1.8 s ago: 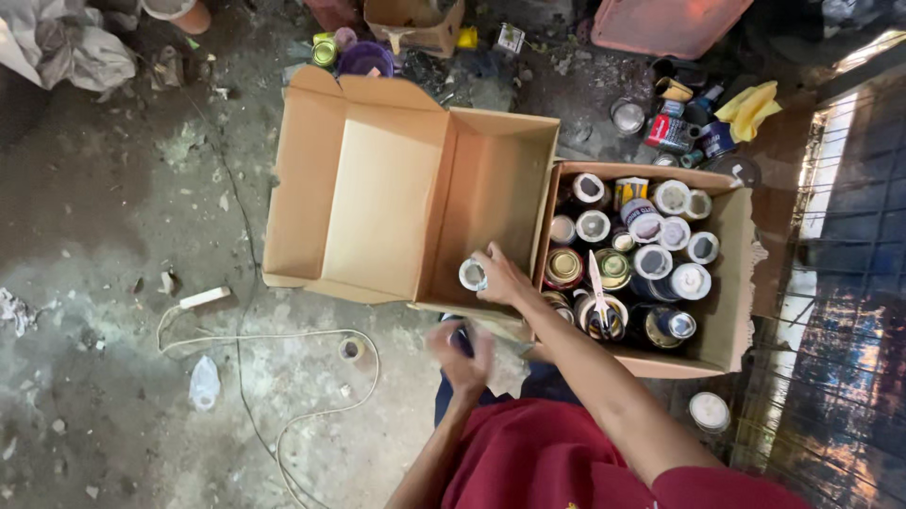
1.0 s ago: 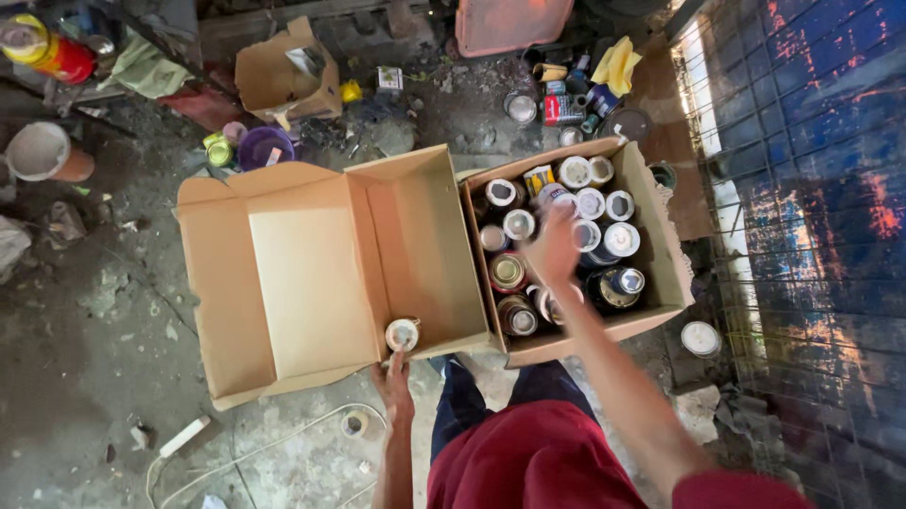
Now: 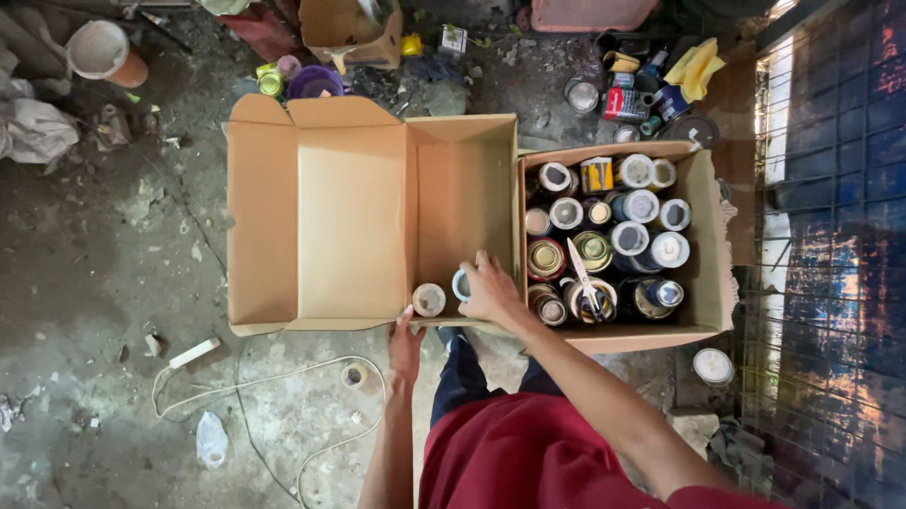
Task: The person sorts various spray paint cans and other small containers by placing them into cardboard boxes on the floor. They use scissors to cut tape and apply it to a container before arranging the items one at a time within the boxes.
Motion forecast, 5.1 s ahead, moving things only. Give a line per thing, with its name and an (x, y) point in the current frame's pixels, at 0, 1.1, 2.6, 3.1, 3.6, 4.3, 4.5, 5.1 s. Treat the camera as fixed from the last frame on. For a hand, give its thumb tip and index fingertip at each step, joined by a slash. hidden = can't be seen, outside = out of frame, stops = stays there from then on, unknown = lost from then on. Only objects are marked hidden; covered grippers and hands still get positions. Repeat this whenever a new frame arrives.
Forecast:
lavender spray can with white base: (464, 284) (470, 299) (464, 298) (466, 315) (467, 301) stops
spray can with pale bluish-white base: (640, 206) (642, 205) (499, 297) stops
dark spray can with grey-centred white base: (630, 239) (630, 239) (630, 239) (630, 239) (630, 239) (646, 226) (591, 234) (446, 255)
left hand: (408, 311)/(410, 304) (422, 312)/(409, 303) (476, 309)/(467, 275) (482, 293)/(461, 270) (526, 227)/(512, 214) (528, 219)/(511, 211) (502, 241)/(498, 232) (455, 265)/(437, 230)
right hand: (465, 307)/(463, 264) (632, 213)/(674, 176) (518, 270)/(520, 248) (508, 269)/(510, 256) (578, 226)/(578, 207) (637, 246)/(668, 210) (589, 260)/(614, 209) (447, 271)/(447, 235)

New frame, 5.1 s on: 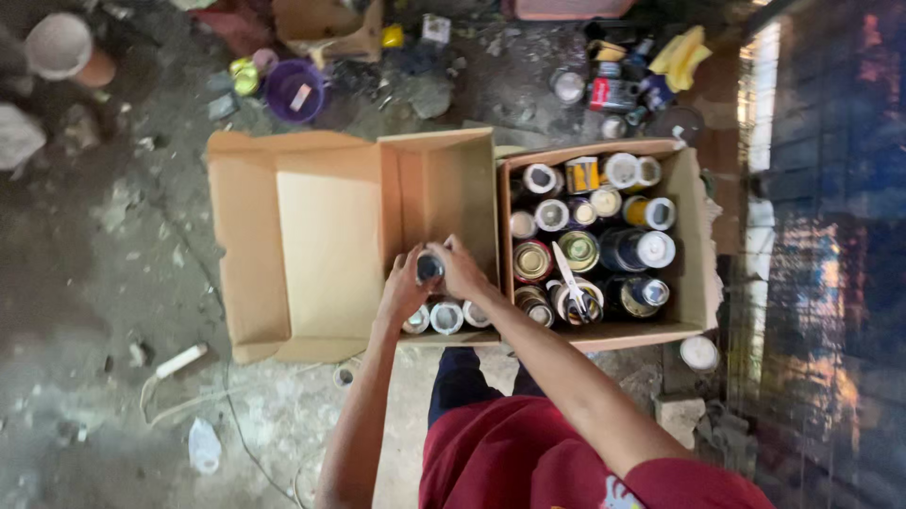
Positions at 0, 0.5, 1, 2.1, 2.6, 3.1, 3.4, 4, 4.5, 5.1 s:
spray can with black-centred white base: (539, 178) (539, 178) (533, 178) (446, 244) (451, 255) (454, 270) (442, 266) (453, 270) stops
spray can with olive-stained white base: (621, 170) (621, 170) (613, 170) (494, 241) (480, 249) (482, 262) (476, 266) (481, 265) stops
left hand: (438, 277)/(419, 241) (507, 219)/(498, 195) (566, 182)/(519, 170) (469, 256)/(438, 223) (467, 269)/(440, 240) (467, 282)/(442, 255) (456, 278)/(430, 251) (463, 285)/(440, 254) stops
right hand: (430, 282)/(429, 246) (601, 184)/(627, 168) (606, 185)/(641, 153) (484, 262)/(499, 214) (474, 271)/(479, 230) (488, 269)/(481, 244) (487, 277)/(478, 246) (478, 264)/(473, 241) (467, 284)/(463, 255) (474, 288)/(466, 255)

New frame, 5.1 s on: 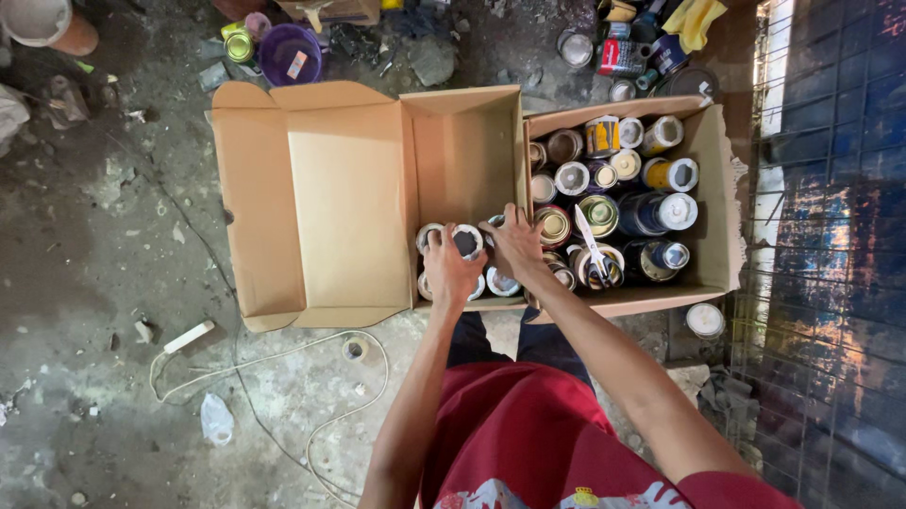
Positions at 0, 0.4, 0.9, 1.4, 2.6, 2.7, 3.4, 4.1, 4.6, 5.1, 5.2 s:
navy spray can with white base: (675, 212) (675, 212) (675, 212) (675, 212) (685, 201) (690, 205) (458, 208) (438, 209) (424, 209) stops
spray can with grey-spotted white base: (572, 178) (572, 178) (572, 178) (572, 178) (572, 178) (572, 178) (572, 178) (525, 185) (463, 211) stops
yellow spray can with dark-centred white base: (677, 174) (677, 174) (677, 174) (677, 174) (677, 174) (677, 174) (677, 174) (677, 174) (677, 174) (686, 165) (660, 163)
left hand: (483, 252)/(451, 223) (480, 255)/(451, 230) (483, 263)/(458, 226) (481, 265)/(464, 228) (501, 251)/(487, 224) (506, 245)/(487, 215) (484, 220)/(444, 189) (447, 229)/(439, 191) (452, 240)/(458, 187) (475, 228)/(462, 187) (476, 226)/(463, 186)
right hand: (490, 258)/(482, 225) (499, 239)/(481, 225) (500, 251)/(479, 228) (497, 254)/(491, 226) (666, 206)/(712, 196) (668, 213)/(719, 197) (596, 183)/(584, 143) (518, 205)/(532, 160) (480, 222)/(467, 184) (646, 158)/(685, 133) (656, 183)/(683, 145)

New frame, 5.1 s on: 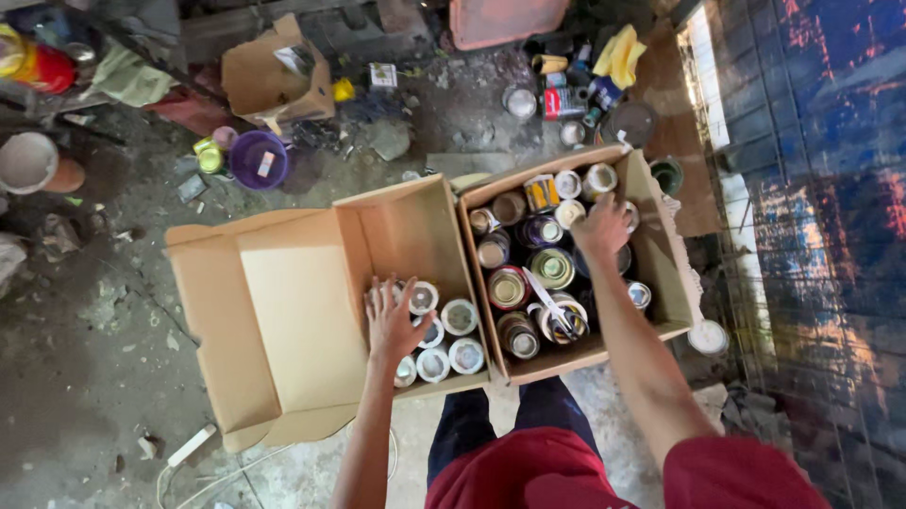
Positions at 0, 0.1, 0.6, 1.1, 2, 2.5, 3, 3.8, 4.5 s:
yellow spray can with dark-centred white base: (624, 216) (604, 215) (558, 240) (448, 288) stops
orange-yellow labelled can: (541, 194) (541, 194) (541, 194) (541, 194) (541, 194) (541, 194) (540, 200) (544, 238) (385, 267)
cream and yellow spray can: (599, 180) (599, 180) (599, 180) (599, 180) (599, 180) (602, 185) (601, 188) (620, 218) (419, 263)
left hand: (433, 316)/(414, 281) (433, 314)/(414, 279) (436, 316)/(417, 281) (440, 317)/(417, 282) (432, 305)/(407, 273) (571, 219)/(543, 201) (561, 208)/(518, 200) (561, 252)/(528, 220) (397, 281)/(387, 243)
right hand: (583, 218)/(612, 190) (602, 237)/(617, 198) (555, 265)/(569, 221) (455, 292)/(439, 275) (593, 273)/(606, 254) (592, 203)/(618, 184) (583, 196)/(617, 180) (612, 227)/(632, 205) (412, 280)/(420, 248)

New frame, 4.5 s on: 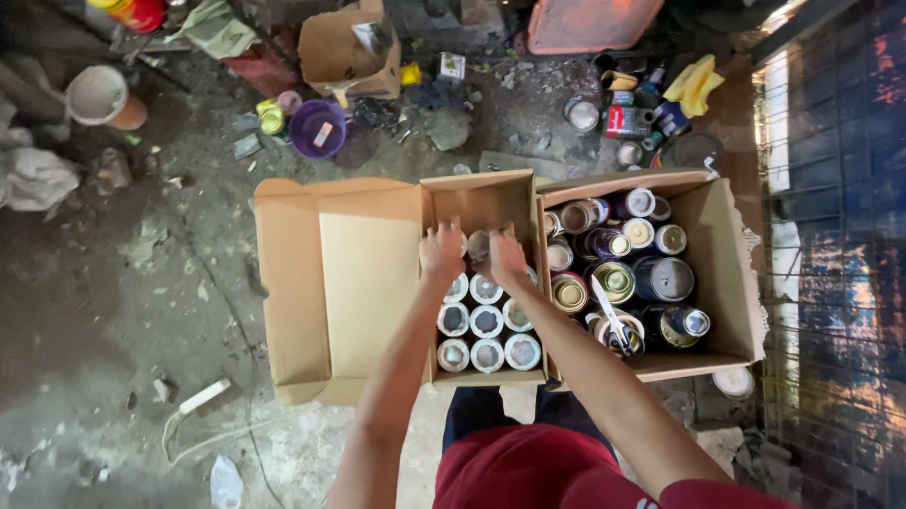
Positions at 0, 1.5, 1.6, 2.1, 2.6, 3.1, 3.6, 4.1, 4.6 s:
purple and white spray can: (638, 202) (634, 196) (642, 188) (514, 233) (511, 227) (507, 242) (508, 239) (503, 245) (503, 245)
left hand: (457, 261)/(454, 221) (477, 255)/(479, 222) (476, 256)/(478, 225) (478, 258)/(475, 226) (488, 265)/(480, 234) (496, 253)/(485, 228) (504, 251)/(499, 222) (528, 225)/(510, 207) (634, 236)/(634, 214)
right hand: (472, 262)/(485, 232) (617, 203)/(655, 183) (624, 198)/(663, 181) (514, 258)/(525, 213) (518, 239)/(515, 206) (514, 251)/(513, 242) (507, 238)/(501, 233) (666, 243)/(680, 222) (660, 250)/(675, 220)

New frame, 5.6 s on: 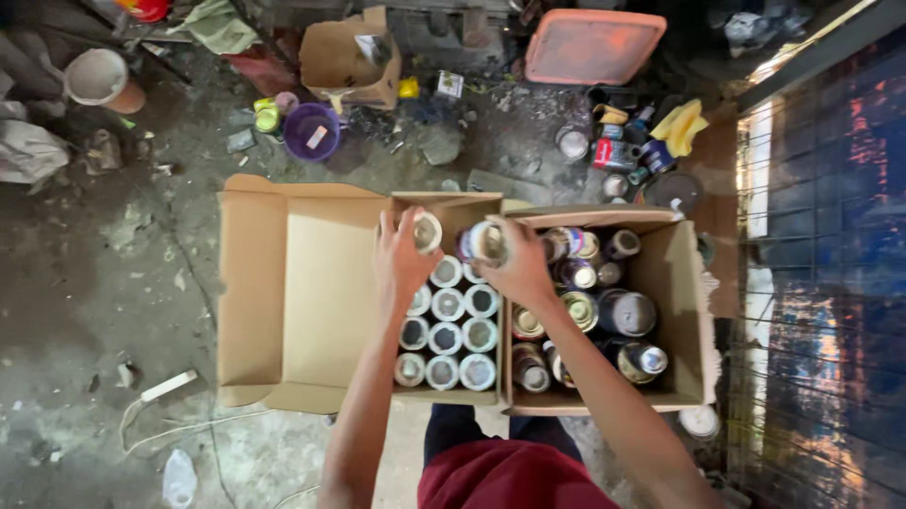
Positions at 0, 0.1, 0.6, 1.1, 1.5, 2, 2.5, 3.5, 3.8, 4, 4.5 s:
spray can with cream top: (423, 232) (408, 222) (417, 219) (420, 221) (410, 217) (411, 221) (402, 221) stops
dark spray can with beige top: (484, 242) (452, 232) (447, 224) (450, 222) (443, 226) (443, 226) (443, 226) (443, 226) hidden hidden hidden
dark spray can with grey-brown top: (623, 243) (623, 243) (623, 243) (623, 243) (623, 243) (618, 239) (549, 248) (473, 224) stops
left hand: (438, 253)/(419, 210) (421, 241)/(402, 195) (425, 241)/(418, 196) (435, 242)/(431, 193) (441, 232)/(437, 204) (436, 240)/(440, 203) (456, 246)/(439, 205) (452, 251)/(451, 209) (470, 242)/(472, 205) (477, 248)/(472, 205) (477, 239)/(465, 201)
right hand: (478, 264)/(493, 218) (444, 253)/(455, 207) (437, 248)/(448, 205) (439, 242)/(452, 198) (625, 234)/(639, 235) (602, 235)/(637, 236) (532, 267)/(568, 232) (466, 245)/(481, 212) (516, 211)/(516, 196) (597, 236)/(598, 217) (571, 240)/(562, 211)

